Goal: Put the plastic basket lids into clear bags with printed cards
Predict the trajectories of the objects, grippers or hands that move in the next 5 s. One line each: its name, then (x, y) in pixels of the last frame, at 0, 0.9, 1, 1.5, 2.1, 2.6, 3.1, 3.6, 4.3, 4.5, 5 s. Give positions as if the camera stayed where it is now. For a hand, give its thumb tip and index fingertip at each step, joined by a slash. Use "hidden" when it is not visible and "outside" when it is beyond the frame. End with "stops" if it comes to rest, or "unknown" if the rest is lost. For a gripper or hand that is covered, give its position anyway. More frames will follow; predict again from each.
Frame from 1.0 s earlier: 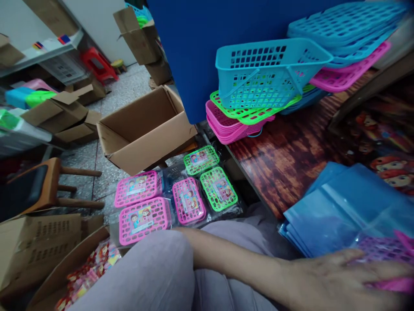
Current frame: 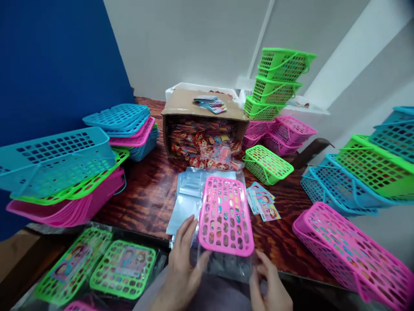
pink lidded basket in a clear bag: (226, 216) (226, 216) (227, 216) (227, 215) (228, 214) (227, 214) (229, 219) (230, 225) (228, 221) (227, 225) (226, 220)
printed cartoon card: (267, 208) (267, 208) (267, 208) (267, 208) (268, 202) (268, 204) (278, 205) outside (225, 242) (223, 239) (227, 213)
left hand: (203, 247)/(197, 222) (196, 216)/(194, 201) (203, 215)/(199, 201) (210, 235)/(204, 217) (200, 244)/(192, 216) (201, 262)/(220, 256) (213, 258)/(222, 259) (217, 249)/(223, 250) (214, 261)/(222, 260) (211, 259)/(218, 260) (209, 261)/(216, 262)
right hand: (255, 268)/(255, 255) (255, 210)/(251, 204) (252, 202)/(248, 201) (251, 187)/(250, 193) (262, 196)/(262, 196) (268, 206)/(275, 201) (276, 209)/(284, 209) outside/(227, 300) (232, 274)/(244, 241) (221, 294)/(222, 256) (217, 256)/(224, 223)

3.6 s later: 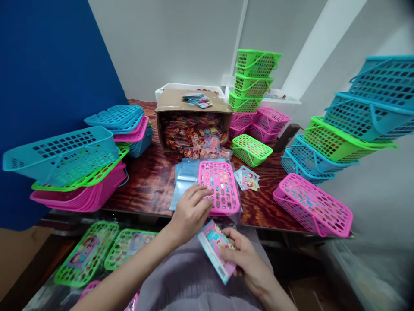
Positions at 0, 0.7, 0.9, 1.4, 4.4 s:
pink lidded basket in a clear bag: (219, 187) (217, 185) (217, 188) (217, 188) outside
printed cartoon card: (217, 251) (217, 201) (215, 202) (217, 185) outside
left hand: (210, 205)/(215, 205) (209, 213)/(215, 212) (206, 213)/(212, 212) (205, 214)/(211, 213) outside
right hand: (221, 249)/(221, 240) (222, 219)/(231, 203) (216, 237)/(215, 212) (212, 218)/(216, 192) (172, 265)/(171, 258)

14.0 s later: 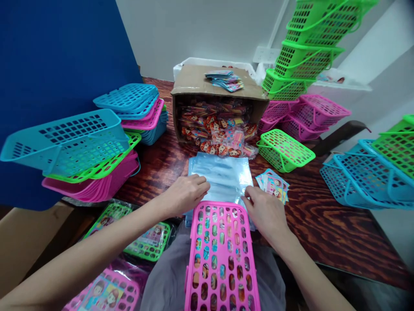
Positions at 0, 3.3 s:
pink lidded basket: (221, 259) (225, 289)
clear plastic bag: (221, 183) (225, 272)
left hand: (205, 191)/(202, 195) (194, 283)/(193, 246)
right hand: (245, 197)/(247, 200) (255, 298)/(238, 273)

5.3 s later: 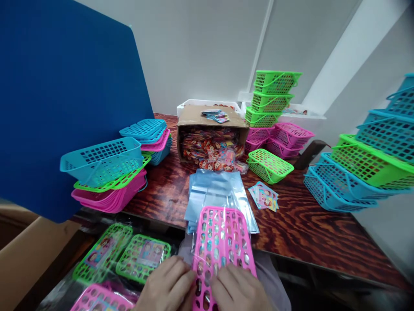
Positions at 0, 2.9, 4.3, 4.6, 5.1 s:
pink lidded basket: (223, 255) (223, 211) stops
clear plastic bag: (223, 249) (223, 213) stops
printed cartoon card: (267, 199) (267, 199) (267, 199) (265, 197) (277, 195)
left hand: (190, 283)/(198, 281) (216, 208)/(206, 196) (212, 188)/(202, 183) (208, 208)/(196, 188) (209, 241)/(225, 234)
right hand: (219, 279)/(215, 289) (239, 212)/(245, 204) (236, 188)/(242, 184) (266, 191)/(269, 193) (277, 197)/(281, 204)

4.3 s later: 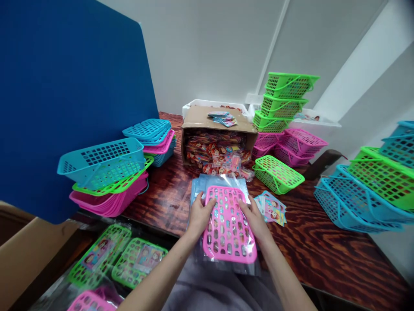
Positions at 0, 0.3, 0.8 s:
printed cartoon card: (275, 212) (274, 210) (287, 208)
left hand: (217, 197)/(206, 190) (212, 221)/(200, 196) (211, 258)/(229, 253)
right hand: (242, 200)/(248, 194) (275, 204)/(277, 206) (286, 210)/(290, 218)

